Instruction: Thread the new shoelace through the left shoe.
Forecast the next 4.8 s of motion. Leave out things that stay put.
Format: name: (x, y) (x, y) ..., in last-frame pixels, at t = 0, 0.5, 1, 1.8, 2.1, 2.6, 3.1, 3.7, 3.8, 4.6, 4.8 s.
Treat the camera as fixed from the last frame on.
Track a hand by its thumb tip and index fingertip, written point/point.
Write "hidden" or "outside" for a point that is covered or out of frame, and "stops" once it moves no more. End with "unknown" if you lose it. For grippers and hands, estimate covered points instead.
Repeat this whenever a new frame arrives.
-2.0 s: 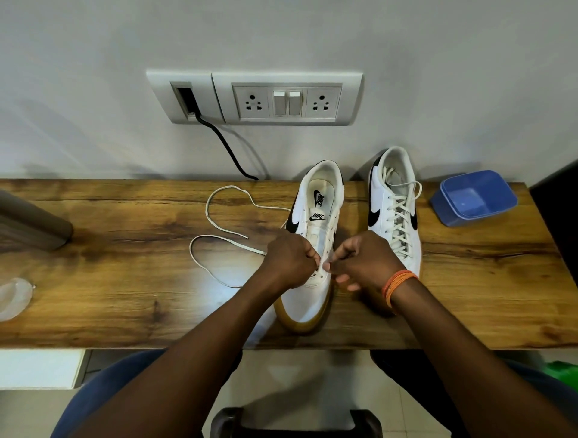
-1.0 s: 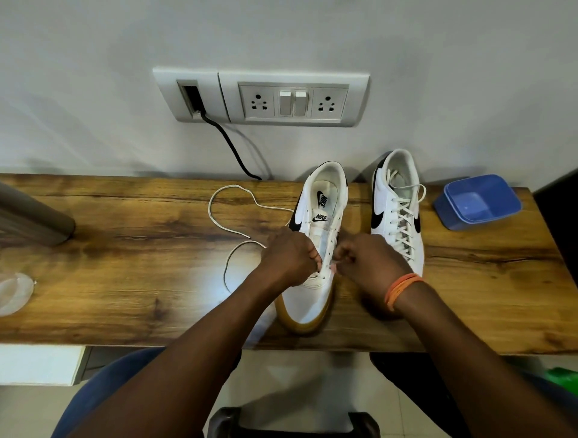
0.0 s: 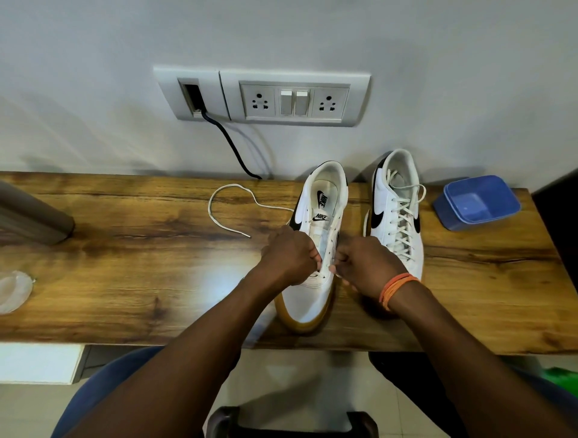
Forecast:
white shoelace: (322, 269) (320, 270) (336, 266) (311, 265) (312, 263) (310, 265) stops
left hand: (317, 265)/(318, 271) (317, 264)/(318, 270) (321, 264)/(322, 267) (291, 233)/(317, 229) (293, 240)/(317, 242) (295, 243)/(316, 244) (292, 243)/(314, 243) (294, 249)/(310, 247) (291, 239)/(301, 238) (303, 235)/(305, 241) (307, 202)/(317, 215)
right hand: (330, 264)/(339, 270) (327, 259)/(334, 268) (374, 257)/(378, 266) (349, 252)/(353, 254) (347, 259)/(354, 265) (331, 262)/(340, 271) (331, 256)/(337, 263) (355, 255)/(361, 262) (353, 249)/(356, 253) (348, 265)/(339, 268) (347, 223)/(344, 229)

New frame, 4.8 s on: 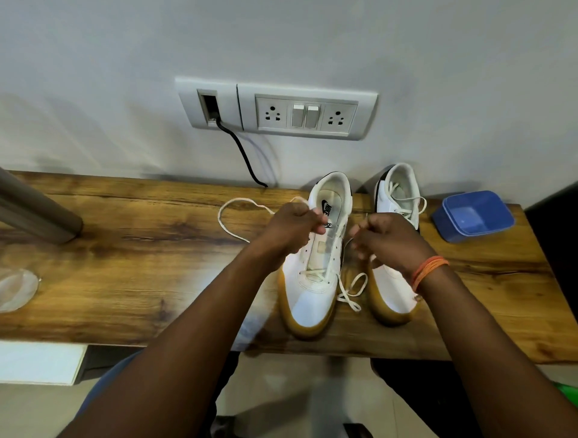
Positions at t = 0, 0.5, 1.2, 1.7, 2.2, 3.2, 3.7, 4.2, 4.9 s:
white shoelace: (316, 273) (335, 215) (313, 218) (305, 178) (298, 180) (287, 221) (317, 271) stops
left hand: (316, 209)/(324, 222) (317, 212)/(320, 227) (246, 225)/(246, 221) (260, 166)/(256, 166) (236, 170)/(235, 171) (215, 203)/(212, 198) (330, 238)/(333, 228) (330, 238)/(329, 237) (321, 250)/(327, 252)
right hand: (353, 231)/(350, 237) (384, 193)/(376, 195) (436, 192)/(432, 193) (415, 192)/(414, 194) (416, 191)/(412, 187) (353, 231)/(353, 226) (336, 234)/(329, 230) (335, 240)/(334, 236) (345, 256)/(341, 253)

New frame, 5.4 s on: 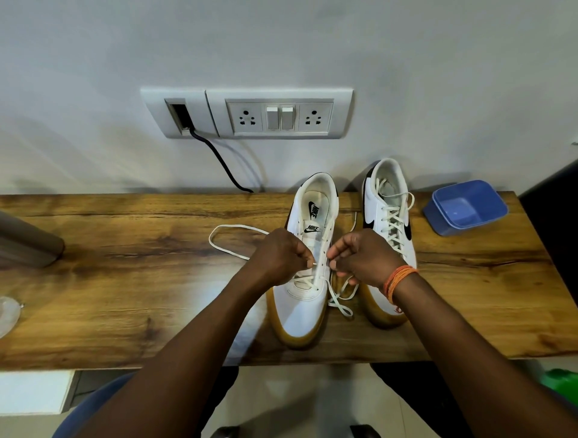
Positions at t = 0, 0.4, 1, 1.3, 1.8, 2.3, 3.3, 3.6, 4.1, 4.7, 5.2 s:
white shoelace: (305, 279) (308, 280) (327, 264) (328, 265) (329, 263) (304, 275) (306, 274) (304, 274) (337, 294) (320, 266) (337, 246)
left hand: (308, 263)/(312, 261) (310, 264)/(315, 265) (315, 265)/(313, 263) (314, 266)/(313, 263) (314, 267)/(311, 262) (283, 226)/(301, 222) (286, 236)/(308, 236) (293, 243)/(311, 240) (334, 264)/(341, 260) (357, 285)/(350, 278) (322, 204)/(325, 215)
right hand: (332, 265)/(330, 260) (324, 267)/(327, 266) (412, 242)/(417, 246) (348, 240)/(352, 246) (392, 241)/(399, 244) (328, 259)/(332, 267) (385, 241)/(392, 252) (334, 259)/(335, 265) (359, 235)/(359, 240) (368, 282)/(349, 265) (378, 231)/(376, 236)

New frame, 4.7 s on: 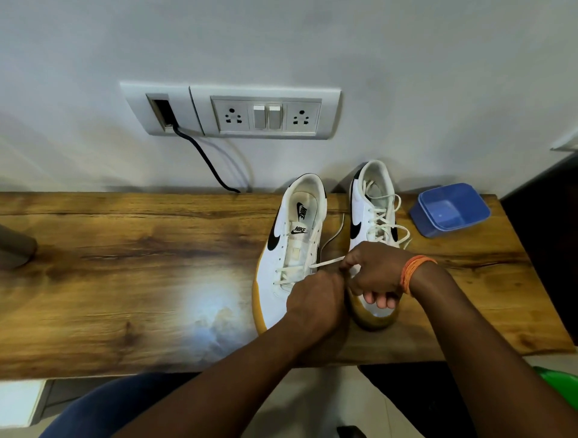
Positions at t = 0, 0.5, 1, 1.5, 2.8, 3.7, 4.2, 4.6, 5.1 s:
white shoelace: (307, 268) (324, 248) (313, 264) (316, 268) (291, 277) (285, 278) (284, 278) (287, 272) (294, 275)
left hand: (344, 287)/(338, 280) (309, 206)/(312, 217) (310, 278)/(307, 279) (319, 229)/(325, 201) (287, 242)/(290, 231) (267, 262)/(274, 257) (271, 256)/(274, 260) (213, 215)/(219, 218) (268, 248)/(256, 260)
right hand: (355, 285)/(337, 267) (366, 233)/(363, 239) (392, 204)/(388, 208) (346, 220)/(331, 213) (305, 243)/(300, 244) (293, 259)/(292, 257) (288, 260)/(287, 257) (284, 256)/(285, 259) (311, 241)/(288, 234)

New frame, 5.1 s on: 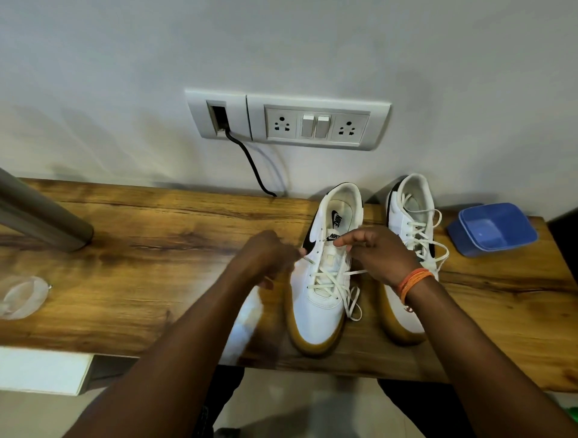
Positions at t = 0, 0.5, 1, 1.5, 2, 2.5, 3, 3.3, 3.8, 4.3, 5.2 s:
left hand: (305, 253)/(292, 263) (270, 210)/(270, 220) (317, 255)/(300, 262) (246, 191)/(249, 203) (311, 250)/(299, 257) (314, 266)/(314, 256) (289, 238)/(290, 236) (288, 236)/(291, 233) (321, 255)/(308, 267) (308, 266)/(307, 264) (318, 253)/(308, 263)
right hand: (348, 249)/(327, 240) (347, 251)/(331, 243) (347, 251)/(329, 241) (349, 251)/(333, 245) (346, 251)/(333, 246) (350, 252)/(334, 245) (346, 249)/(335, 251) (346, 250)/(331, 245) (345, 250)/(332, 251) (328, 261)/(323, 265) (323, 262)/(321, 265)

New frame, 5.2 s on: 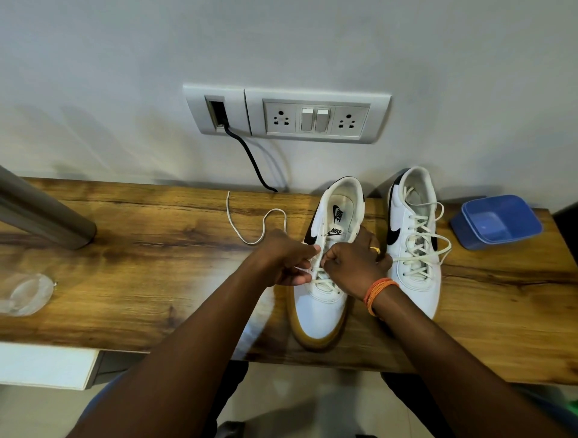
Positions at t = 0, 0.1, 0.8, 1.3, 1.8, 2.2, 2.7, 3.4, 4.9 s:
white shoelace: (322, 278) (322, 279) (323, 281) (319, 280) (322, 282) (328, 278) (332, 280) (409, 308) (329, 277)
left hand: (319, 248)/(309, 258) (321, 250)/(310, 262) (317, 259)/(315, 263) (307, 257)/(316, 260) (305, 266)/(314, 265) (307, 260)/(313, 261) (299, 239)/(309, 243) (551, 332)/(570, 267) (324, 247)/(319, 250)
right hand: (324, 257)/(323, 260) (325, 257)/(322, 260) (325, 260)/(324, 260) (324, 260)/(320, 265) (325, 261)/(321, 267) (350, 241)/(339, 243) (380, 266)/(377, 260) outside (345, 247)/(339, 238)

